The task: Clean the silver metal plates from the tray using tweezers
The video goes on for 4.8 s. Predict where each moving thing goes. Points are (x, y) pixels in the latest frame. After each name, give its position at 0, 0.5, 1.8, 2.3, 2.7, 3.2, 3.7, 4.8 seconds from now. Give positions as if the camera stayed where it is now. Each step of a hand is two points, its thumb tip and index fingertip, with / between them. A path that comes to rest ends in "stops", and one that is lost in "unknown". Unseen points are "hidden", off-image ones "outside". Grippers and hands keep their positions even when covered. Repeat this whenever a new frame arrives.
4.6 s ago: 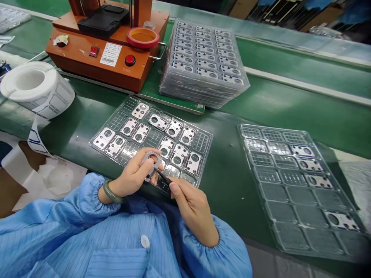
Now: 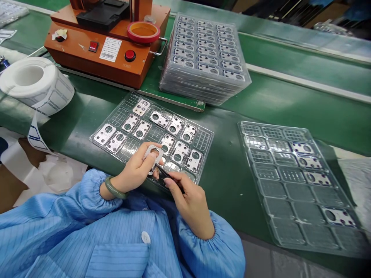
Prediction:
right hand: (169, 178)/(165, 177) (168, 178)/(163, 177) (163, 181)/(163, 177) (163, 181)/(165, 178) (166, 181)/(162, 181) (166, 181)/(163, 177) (165, 183)/(163, 180) (163, 184)/(161, 182)

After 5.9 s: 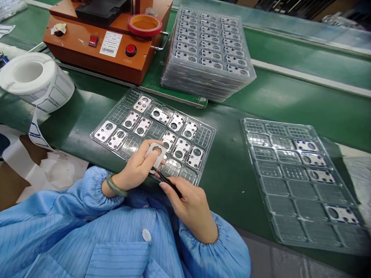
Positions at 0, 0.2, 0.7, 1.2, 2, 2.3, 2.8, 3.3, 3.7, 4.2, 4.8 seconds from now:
black tweezers: (168, 181) (165, 178) (167, 183) (160, 176) (167, 183) (161, 177) (162, 199) (171, 181) (165, 182) (160, 176) (153, 183)
right hand: (164, 183)/(163, 187) (169, 182)/(164, 192) (162, 182)/(162, 184) (164, 181)/(157, 183) (166, 184)/(161, 178) (168, 183)/(160, 182) (169, 188)/(155, 193) (167, 182)/(165, 175) (164, 183)/(159, 179) (167, 179)/(157, 179) (159, 187)/(153, 181)

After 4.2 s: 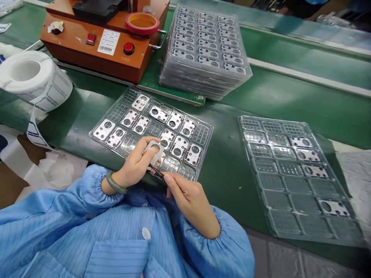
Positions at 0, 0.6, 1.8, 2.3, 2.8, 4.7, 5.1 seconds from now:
black tweezers: (159, 173) (153, 180) (223, 174) (218, 172) (184, 180) (170, 151) (168, 152)
silver metal plate: (154, 153) (154, 152) (200, 180) (180, 181) stops
left hand: (155, 147)/(159, 141) (156, 145)/(159, 140) (194, 182)/(206, 161) (192, 208)/(199, 193) (168, 176)/(174, 161) unknown
right hand: (166, 175)/(157, 176) (158, 184)/(152, 179) (232, 170)/(220, 165) (224, 168)/(215, 163) (177, 178)/(174, 171) (163, 152)/(167, 148) (162, 152)/(167, 148)

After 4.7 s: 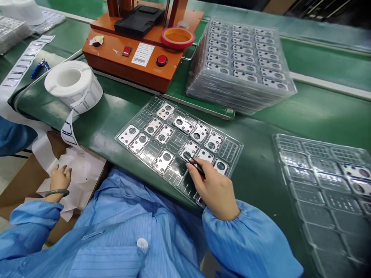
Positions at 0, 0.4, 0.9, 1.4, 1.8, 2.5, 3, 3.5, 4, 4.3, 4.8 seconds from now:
black tweezers: (196, 165) (193, 165) (203, 166) (205, 168) (204, 169) (204, 169) (212, 169) (219, 178) (192, 179) (190, 178) (187, 176)
silver metal plate: (164, 161) (164, 161) (164, 161) (164, 161) (164, 161) (163, 165) (168, 158) (176, 162) (178, 161) stops
right hand: (189, 165)/(191, 161) (187, 165)/(191, 161) (197, 164)/(196, 160) (198, 167)/(197, 162) (198, 167)/(196, 162) (198, 168)/(195, 163) (209, 169)/(208, 157) (208, 173)/(212, 168) (185, 177)/(186, 169) (185, 177)/(185, 169) (184, 176)/(184, 172)

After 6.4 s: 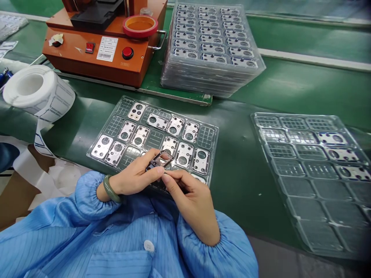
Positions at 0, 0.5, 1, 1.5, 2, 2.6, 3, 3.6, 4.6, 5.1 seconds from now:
black tweezers: (177, 183) (173, 184) (172, 181) (170, 182) (170, 178) (177, 186) hidden hidden hidden (175, 191)
silver metal plate: (159, 161) (160, 162) (163, 164) (164, 164) (164, 168) (159, 170) (158, 172) (156, 167) stops
left hand: (162, 168)/(168, 159) (165, 166)/(165, 163) (160, 169)/(161, 169) (157, 172)/(160, 168) (164, 173)/(174, 166) (167, 182)/(179, 158) (166, 185)/(179, 160) (168, 173)/(175, 162) (169, 174)/(174, 165) (167, 169)/(173, 163)
right hand: (165, 175)/(161, 177) (162, 181)/(165, 177) (167, 181)/(167, 177) (166, 182)/(166, 179) (167, 182)/(168, 183) (162, 179)/(163, 185) (163, 179)/(164, 188) (164, 179)/(163, 183) (166, 178)/(164, 193) (165, 185)/(165, 182)

